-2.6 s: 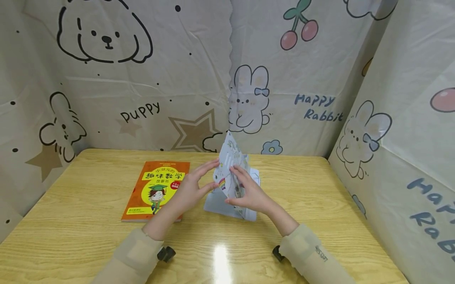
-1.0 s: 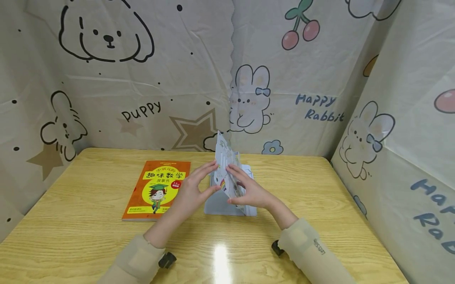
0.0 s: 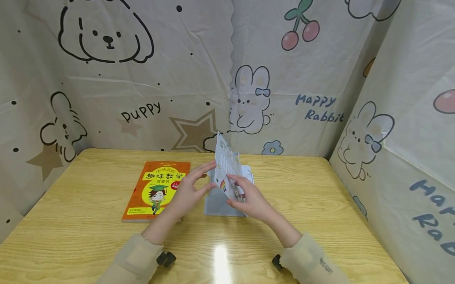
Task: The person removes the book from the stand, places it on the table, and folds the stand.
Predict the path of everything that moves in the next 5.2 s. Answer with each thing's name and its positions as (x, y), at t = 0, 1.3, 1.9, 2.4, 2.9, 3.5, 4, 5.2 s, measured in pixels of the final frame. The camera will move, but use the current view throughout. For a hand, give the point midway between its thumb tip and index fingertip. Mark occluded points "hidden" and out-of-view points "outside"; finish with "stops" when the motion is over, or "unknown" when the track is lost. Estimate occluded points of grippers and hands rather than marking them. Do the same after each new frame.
light blue folding book stand with unicorn print: (229, 180) (233, 181) (238, 184) (241, 183) stops
left hand: (216, 174) (228, 170) (239, 171) (242, 175) (235, 174) (223, 170) (224, 171) (223, 182)
right hand: (227, 186) (232, 182) (239, 176) (243, 176) (245, 175) (250, 176) (254, 176) (255, 176)

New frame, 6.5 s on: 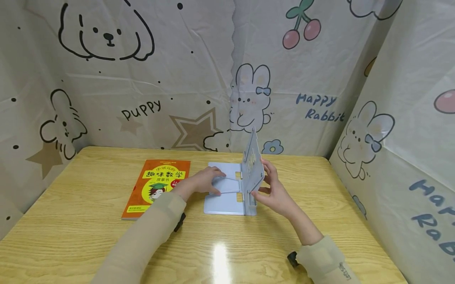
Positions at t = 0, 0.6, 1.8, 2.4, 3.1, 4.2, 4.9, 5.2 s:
light blue folding book stand with unicorn print: (242, 182) (243, 182) (242, 181) (242, 182) (237, 182) (233, 180) stops
left hand: (224, 185) (224, 185) (228, 160) (233, 146) (237, 144) (231, 150) (222, 152) (218, 154)

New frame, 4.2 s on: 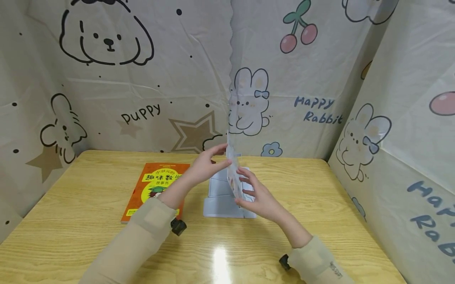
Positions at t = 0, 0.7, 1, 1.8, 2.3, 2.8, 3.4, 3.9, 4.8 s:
light blue folding book stand with unicorn print: (232, 182) (230, 181) (230, 182) (226, 183) (224, 184) (223, 185) (221, 186) (224, 186) (227, 189)
left hand: (230, 153) (221, 155) (217, 156) (206, 162) (200, 166) (197, 169) (195, 172) (197, 174) (200, 183)
right hand: (236, 182) (245, 180) (246, 180) (247, 179) (246, 181) (246, 183) (243, 182) (247, 183) (251, 184)

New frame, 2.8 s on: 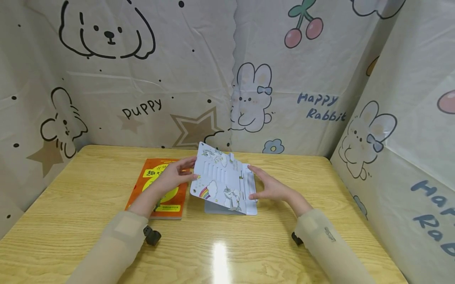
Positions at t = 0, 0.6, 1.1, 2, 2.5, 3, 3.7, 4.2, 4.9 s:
left hand: (199, 166) (197, 168) (199, 171) (201, 180) (200, 186) stops

